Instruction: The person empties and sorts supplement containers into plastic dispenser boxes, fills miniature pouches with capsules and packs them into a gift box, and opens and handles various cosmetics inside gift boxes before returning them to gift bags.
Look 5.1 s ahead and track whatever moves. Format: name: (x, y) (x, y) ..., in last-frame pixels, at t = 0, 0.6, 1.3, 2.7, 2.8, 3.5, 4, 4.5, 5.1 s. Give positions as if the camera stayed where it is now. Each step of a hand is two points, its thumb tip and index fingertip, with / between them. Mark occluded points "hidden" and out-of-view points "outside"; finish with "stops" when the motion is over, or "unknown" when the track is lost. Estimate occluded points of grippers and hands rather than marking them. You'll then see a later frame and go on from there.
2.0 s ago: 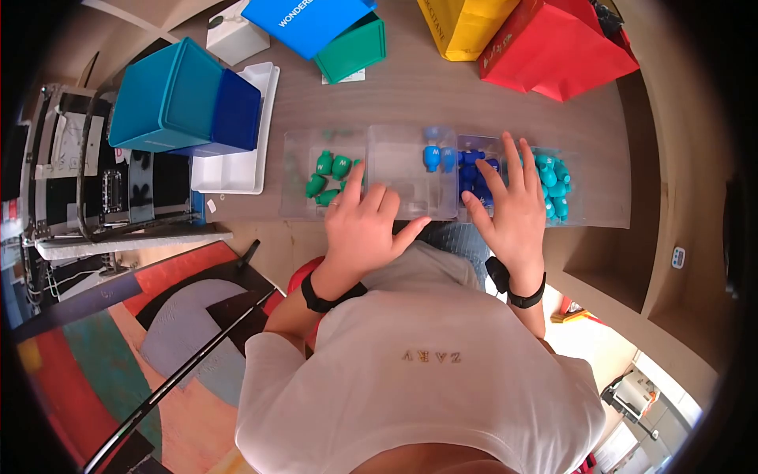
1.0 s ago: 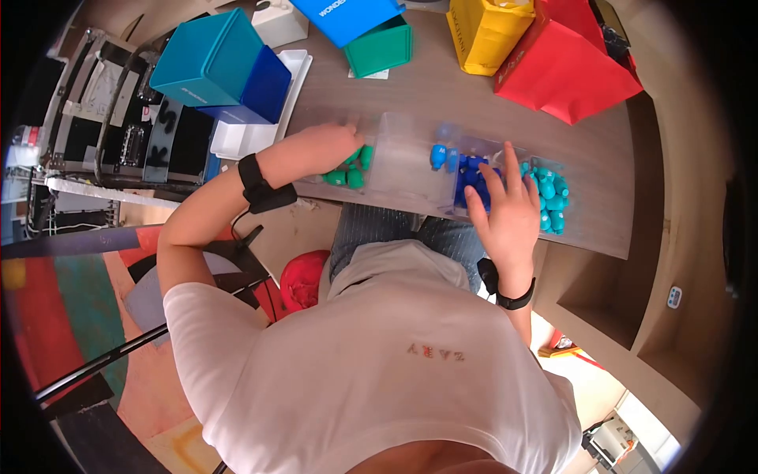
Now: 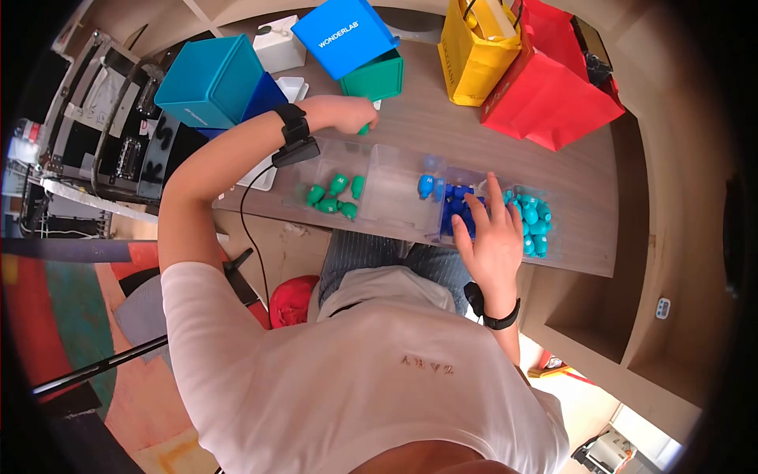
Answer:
small light blue supplement bottle: (425, 184) (419, 151) (409, 102) (380, 133) stops
small dark blue supplement bottle: hidden hidden hidden (453, 196) (458, 180) (392, 133) stops
small teal supplement bottle: hidden hidden hidden hidden hidden hidden hidden (530, 187) (408, 131)
left hand: (355, 130)/(368, 128) (416, 201)/(416, 189) (408, 106)/(414, 91) (375, 229)/(371, 207) (376, 228)/(369, 209) (378, 227)/(363, 216) stops
right hand: (459, 218)/(474, 197) (459, 219)/(475, 198) (458, 219)/(474, 197) (465, 195)/(464, 188) (471, 182)/(462, 170) (395, 141)/(392, 130) (535, 193)/(540, 185) (532, 202)/(538, 183) (412, 140)/(409, 121)

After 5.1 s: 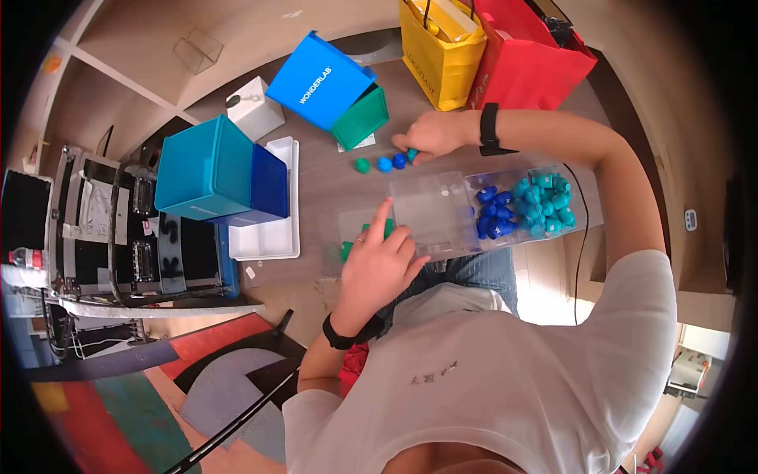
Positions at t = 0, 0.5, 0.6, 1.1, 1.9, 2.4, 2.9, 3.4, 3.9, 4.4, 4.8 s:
small teal supplement bottle: (411, 155) (419, 156) (417, 155) (441, 122) (447, 124) (430, 123) (431, 148) (430, 157) (430, 165) (428, 165) (428, 159)
teal bottle cap: hidden (419, 152) (419, 152) (500, 135) (479, 108) (487, 125) (483, 159) (466, 149) (442, 146) (423, 161) (423, 161)
left hand: (421, 255)/(403, 252) (424, 260)/(411, 247) (424, 261)/(413, 246) (416, 100)/(439, 122) (435, 103)/(457, 122) (439, 125)/(436, 111) (431, 157)/(437, 146) (439, 168)/(423, 151) (425, 139)/(414, 134) (364, 236)/(357, 229) (364, 235)/(357, 231)
right hand: (418, 163)/(409, 146) (426, 167)/(410, 150) (425, 165)/(412, 150) (447, 135)/(427, 117) (445, 91)/(449, 121) (456, 98)/(475, 113) (470, 152)/(473, 139) (452, 147)/(454, 135) (432, 146)/(433, 133) (434, 163)/(424, 153) (437, 163)/(431, 150)

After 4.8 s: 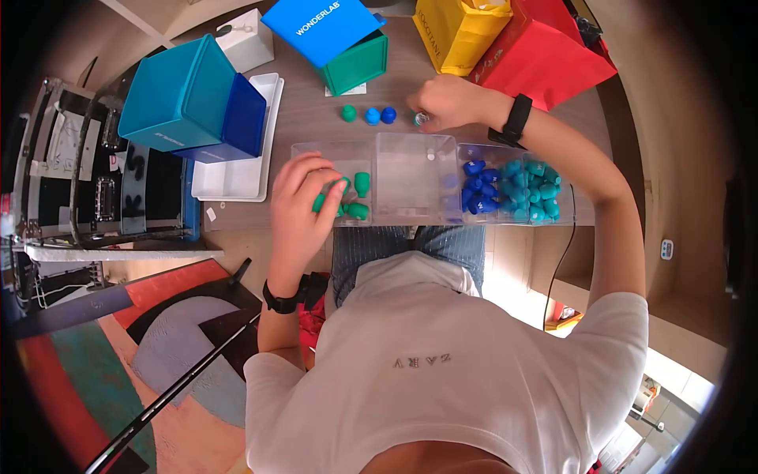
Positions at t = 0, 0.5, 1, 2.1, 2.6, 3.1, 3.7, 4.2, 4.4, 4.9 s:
small dark blue supplement bottle: (388, 116) (388, 116) (388, 116) (388, 116) (390, 116) (393, 165) (392, 175) (362, 182) (350, 196) (354, 179)
small teal supplement bottle: (420, 118) (392, 157) (397, 148) (419, 124) stops
dark blue bottle cap: (388, 113) (388, 113) (388, 113) (388, 113) (390, 111) (400, 156) (397, 170) (373, 176) (378, 198) (411, 101)
left hand: (341, 184)/(335, 178) (402, 173)/(396, 142) (405, 165)/(392, 122) (355, 168)/(345, 150) (356, 169)/(344, 152) (410, 174)/(385, 143) (421, 186)/(396, 157) (384, 195)/(382, 172) (326, 205)/(368, 199) (366, 196)/(362, 162)
right hand: (431, 125)/(427, 110) (392, 170)/(407, 149) (417, 148)/(413, 141) (428, 129)/(419, 112) (394, 119)/(389, 105) (406, 173)/(411, 152) (402, 168)/(399, 170) (376, 179)/(400, 195) (378, 191)/(403, 208) (409, 99)/(420, 91)

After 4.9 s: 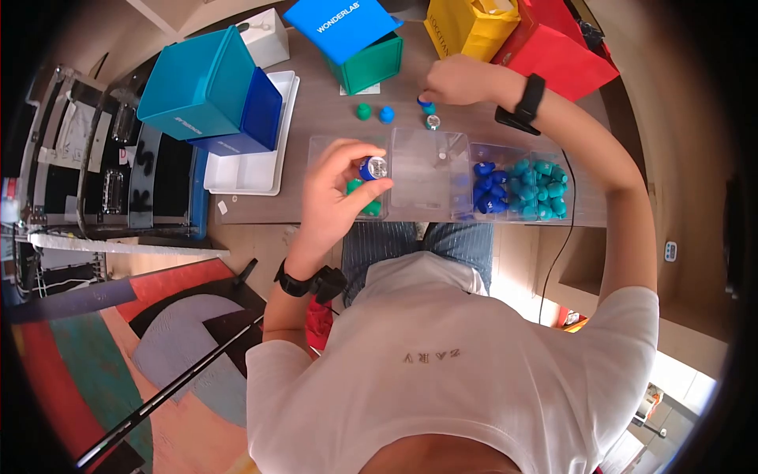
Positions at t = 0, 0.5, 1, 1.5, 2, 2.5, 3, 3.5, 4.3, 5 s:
small light blue supplement bottle: (386, 116) (386, 116) (386, 116) (386, 116) (386, 116) (386, 116) (384, 117) (378, 182) (387, 183) (346, 163)
small dark blue supplement bottle: (373, 168) (374, 160) (370, 156) (390, 139) (417, 115) stops
light blue bottle cap: (386, 113) (386, 113) (386, 113) (386, 113) (386, 113) (386, 113) (383, 112) (392, 175) (410, 171) (388, 106)
left hand: (385, 185)/(382, 151) (373, 163)/(381, 145) (378, 166)/(379, 141) (395, 152)/(385, 107) (330, 151)/(324, 136) (338, 159)/(331, 146) (333, 158)/(328, 145) (405, 184)/(388, 167) (354, 160)/(397, 192) (359, 178)/(349, 141)
right hand: (423, 98)/(434, 91) (406, 111)/(419, 98) (395, 116)/(396, 105) (411, 144)/(391, 128) (428, 117)/(415, 107) (425, 123)/(410, 112) (387, 114)/(383, 103) (403, 176)/(410, 157) (424, 157)/(422, 168) (391, 111)/(398, 98)

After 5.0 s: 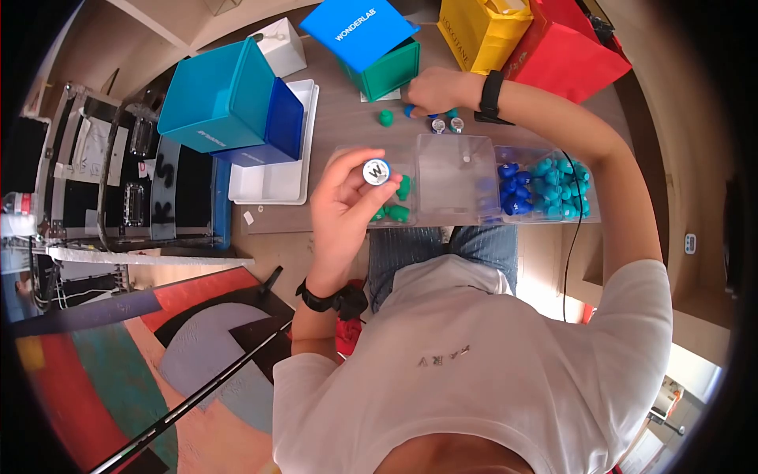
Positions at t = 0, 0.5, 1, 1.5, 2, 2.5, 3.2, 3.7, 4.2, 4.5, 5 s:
small green supplement bottle: (386, 118) (386, 118) (386, 118) (386, 118) (386, 118) (386, 118) (388, 121) (401, 195) (441, 227) (430, 215) (380, 172)
small light blue supplement bottle: (377, 172) (403, 161) (410, 163) (413, 165) (411, 94) (416, 128) stops
green bottle cap: (385, 116) (385, 116) (385, 116) (385, 116) (385, 116) (385, 116) (398, 150) (413, 189) (447, 219) (433, 187) (391, 114)
left hand: (390, 187)/(378, 150) (411, 179)/(398, 144) (412, 181)/(404, 146) (420, 179)/(386, 131) (387, 158)/(362, 128) (382, 172)/(364, 154) (379, 174)/(362, 157) (432, 196)/(397, 169) (458, 247)/(439, 201) (445, 232)/(432, 189) (392, 181)/(378, 155)
right hand: (414, 116)/(420, 103) (432, 136)/(401, 131) (460, 188)/(422, 189) (443, 169)/(415, 128) (413, 103)/(405, 89) (422, 134)/(415, 124) (386, 124)/(379, 114) (428, 213)/(433, 189) (450, 238)/(467, 210) (448, 161)/(462, 187) (391, 113)/(398, 101)

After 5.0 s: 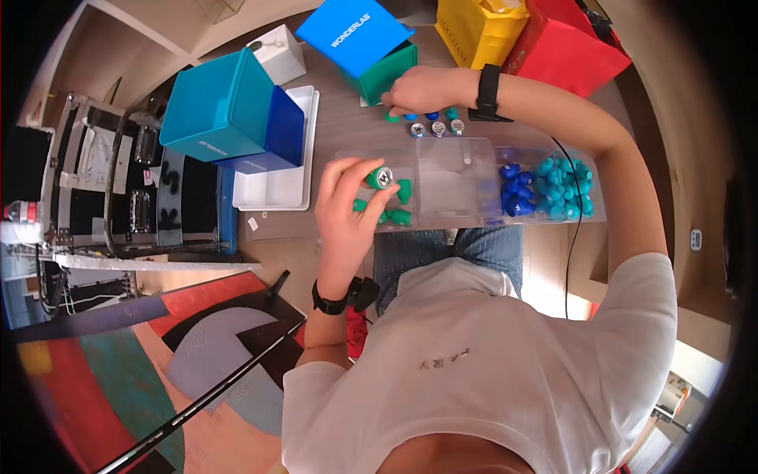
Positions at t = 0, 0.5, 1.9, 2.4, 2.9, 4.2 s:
small green supplement bottle: (381, 178) (374, 168) (390, 133) stops
left hand: (393, 186)/(378, 161) (384, 178)/(366, 155) (377, 182)/(358, 162) (395, 176)/(365, 136) (422, 183)/(409, 130) (425, 182)/(397, 142)
right hand: (393, 116)/(400, 104) (387, 116)/(384, 100) (402, 138)/(390, 126) (467, 156)/(448, 112) (489, 175)/(464, 123) (415, 83)/(419, 121)

